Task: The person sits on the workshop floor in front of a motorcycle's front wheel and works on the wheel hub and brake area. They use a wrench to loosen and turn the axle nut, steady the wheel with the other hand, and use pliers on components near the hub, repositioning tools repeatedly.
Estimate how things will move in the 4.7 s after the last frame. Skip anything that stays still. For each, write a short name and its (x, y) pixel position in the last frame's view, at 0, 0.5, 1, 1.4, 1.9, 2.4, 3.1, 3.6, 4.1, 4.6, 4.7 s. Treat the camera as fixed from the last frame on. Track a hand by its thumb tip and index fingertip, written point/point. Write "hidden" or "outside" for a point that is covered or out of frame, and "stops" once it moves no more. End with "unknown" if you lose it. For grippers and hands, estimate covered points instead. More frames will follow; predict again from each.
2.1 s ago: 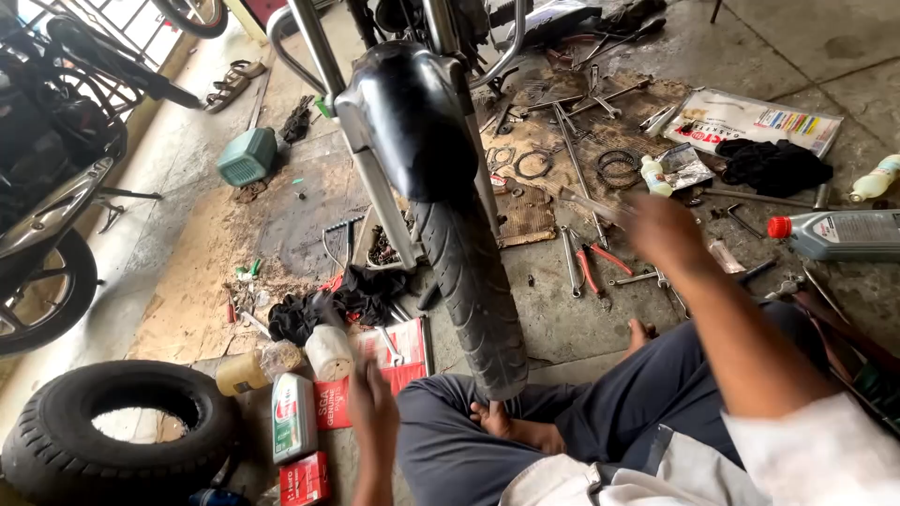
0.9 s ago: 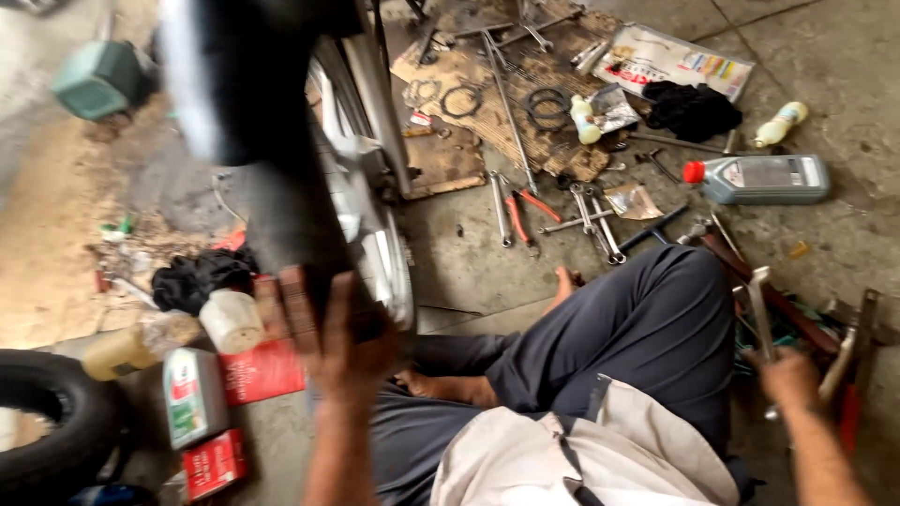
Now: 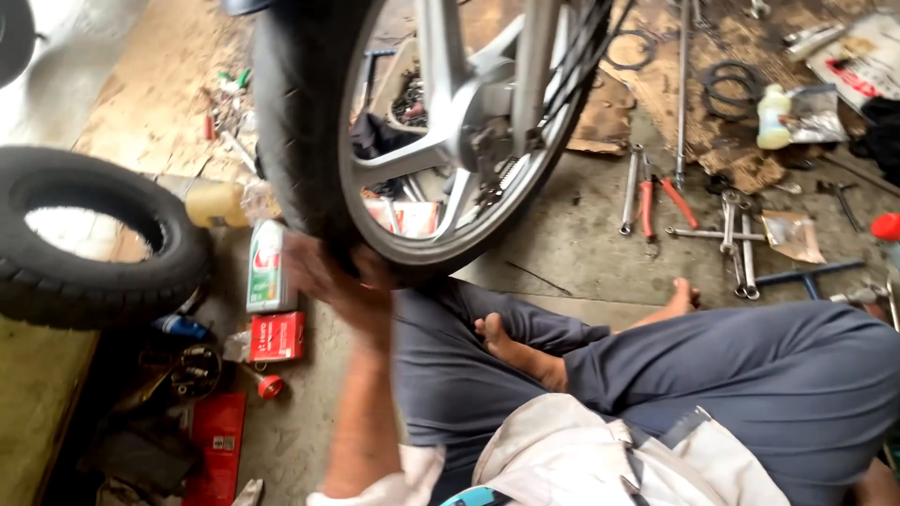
motorcycle front wheel with fork and mudguard: (443, 119) (441, 114) (454, 113) (456, 110) (463, 82) stops
long double-ended ring spanner: hidden hidden (841, 381) (793, 364) (630, 265) (621, 221) stops
left hand: (367, 250)/(319, 236) (482, 209)/(476, 211) (493, 179)/(494, 134) (520, 181)/(566, 137) (525, 142)/(562, 126) (533, 144)/(556, 124) (538, 139)/(565, 121) (536, 139)/(567, 122) (536, 138)/(566, 122) (533, 139)/(565, 121) (529, 137)/(564, 119)

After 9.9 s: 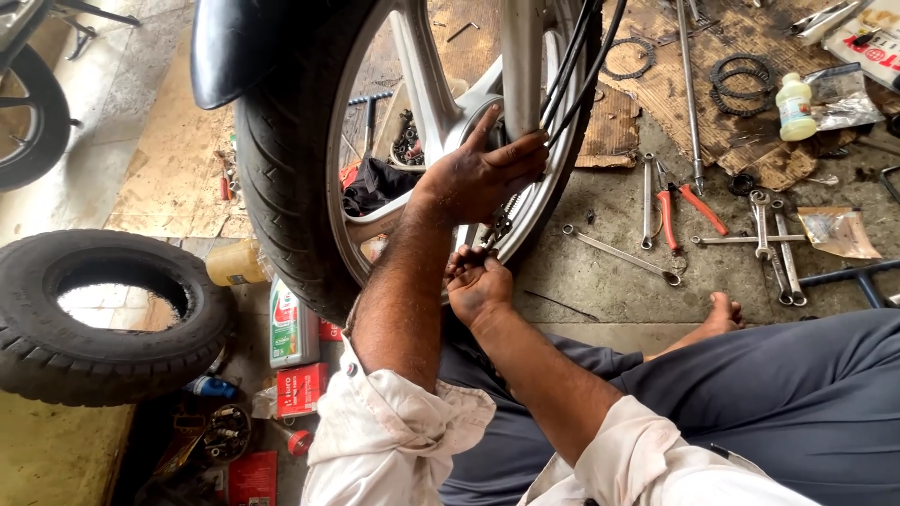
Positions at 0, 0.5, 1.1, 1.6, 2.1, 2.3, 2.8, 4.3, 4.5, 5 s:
left hand: (513, 190)/(545, 165) (511, 197)/(545, 166) (510, 202)/(544, 168) (512, 202)/(546, 184) (465, 262)/(456, 249) (481, 249)/(475, 258) (479, 251)/(464, 245) (485, 247)/(469, 250) stops
right hand: (487, 250)/(479, 252) (489, 246)/(472, 247) (493, 247)/(477, 244) (522, 244)/(512, 249) (468, 235)/(490, 119) (469, 229)/(490, 123) (468, 224)/(485, 127) stops

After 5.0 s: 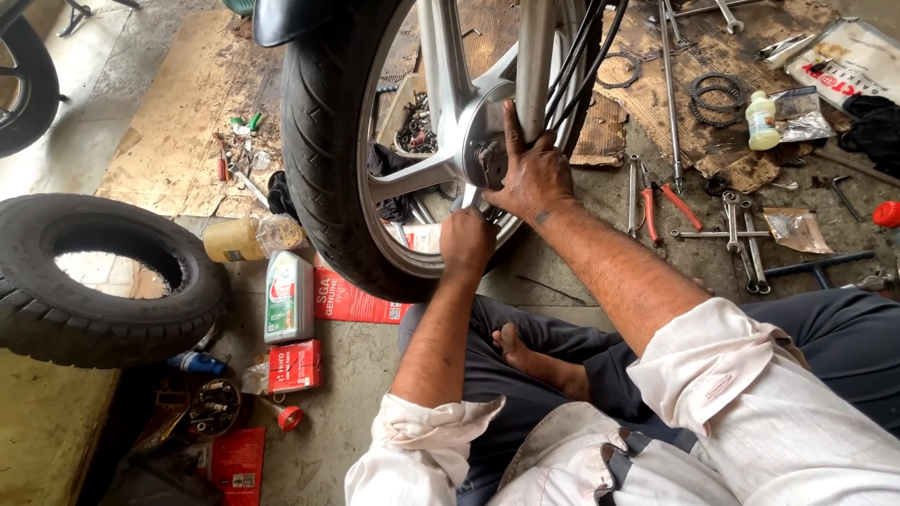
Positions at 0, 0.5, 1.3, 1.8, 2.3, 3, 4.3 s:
motorcycle front wheel with fork and mudguard: (453, 131) (453, 131) (429, 120) (465, 130) stops
right hand: (485, 198)/(513, 103) (488, 197)/(515, 100) (724, 237)/(729, 225) (684, 259)/(692, 261) outside outside outside

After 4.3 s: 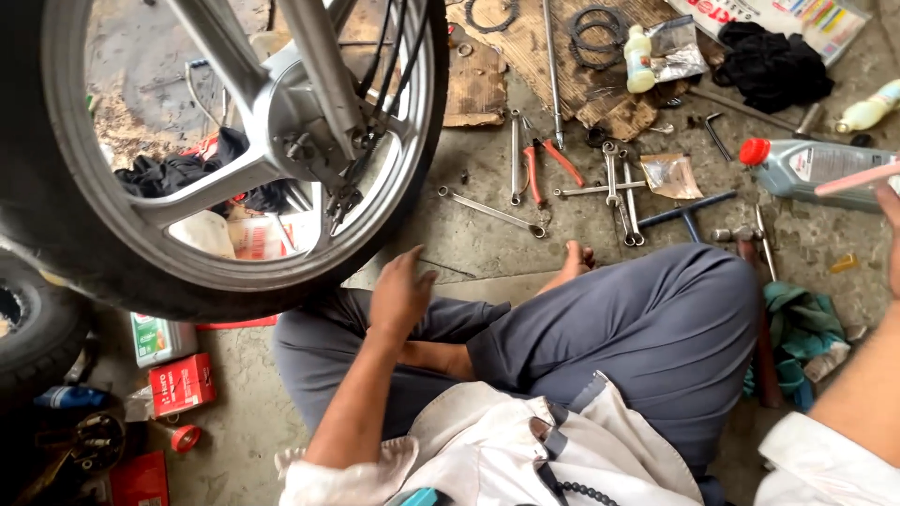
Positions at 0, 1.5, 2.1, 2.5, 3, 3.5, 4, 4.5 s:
long double-ended ring spanner: (491, 211) (268, 365) (327, 342) (329, 346) (342, 333) (377, 293) (378, 319) (384, 306)
pliers with faded pink handles: (861, 179) (374, 155) (341, 167) (347, 176) (335, 178) (357, 174) (367, 175) (378, 168)
left hand: (436, 271)/(420, 243) (261, 366)/(261, 350) (276, 332)/(291, 309) (272, 339)/(288, 315) (281, 331)/(296, 306) (327, 300)/(322, 272) (318, 316)/(340, 269) (337, 293)/(353, 276)
right hand: (883, 182)/(873, 180) (415, 176)/(407, 167) (409, 171)/(402, 162) (422, 171)/(411, 162) (412, 172)/(406, 157) (417, 182)/(423, 165) (423, 182)/(434, 179) (432, 182)/(443, 177)

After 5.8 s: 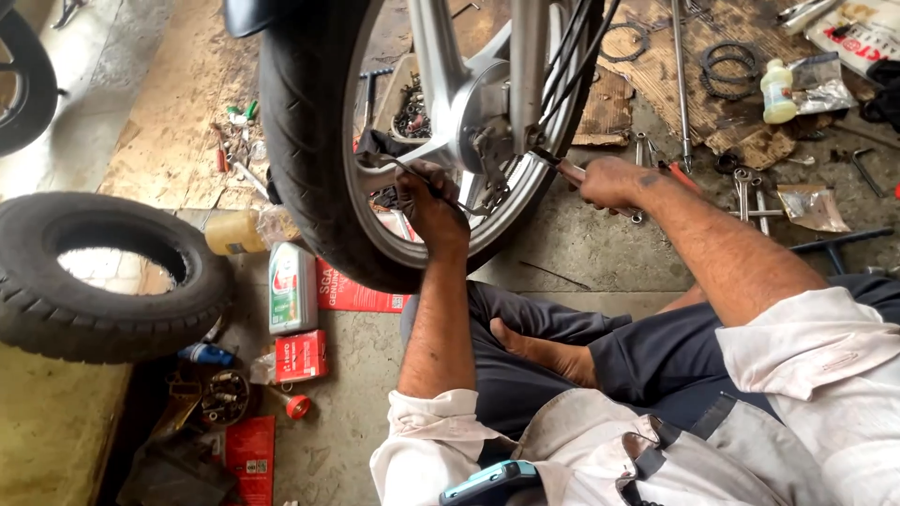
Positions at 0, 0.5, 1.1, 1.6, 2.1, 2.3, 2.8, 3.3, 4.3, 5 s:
long double-ended ring spanner: (425, 186) (415, 181) (442, 189) (527, 240) (518, 258) (518, 255) (530, 249) (519, 252) (535, 238) (528, 244)
left hand: (401, 176)/(422, 174) (393, 169)/(416, 170) (450, 192)/(464, 190) (584, 270)/(564, 249) (488, 218)/(446, 212) (486, 213)/(463, 200) (468, 202)/(470, 190) (475, 197)/(465, 186) (480, 196)/(475, 190) (474, 196)/(474, 192)

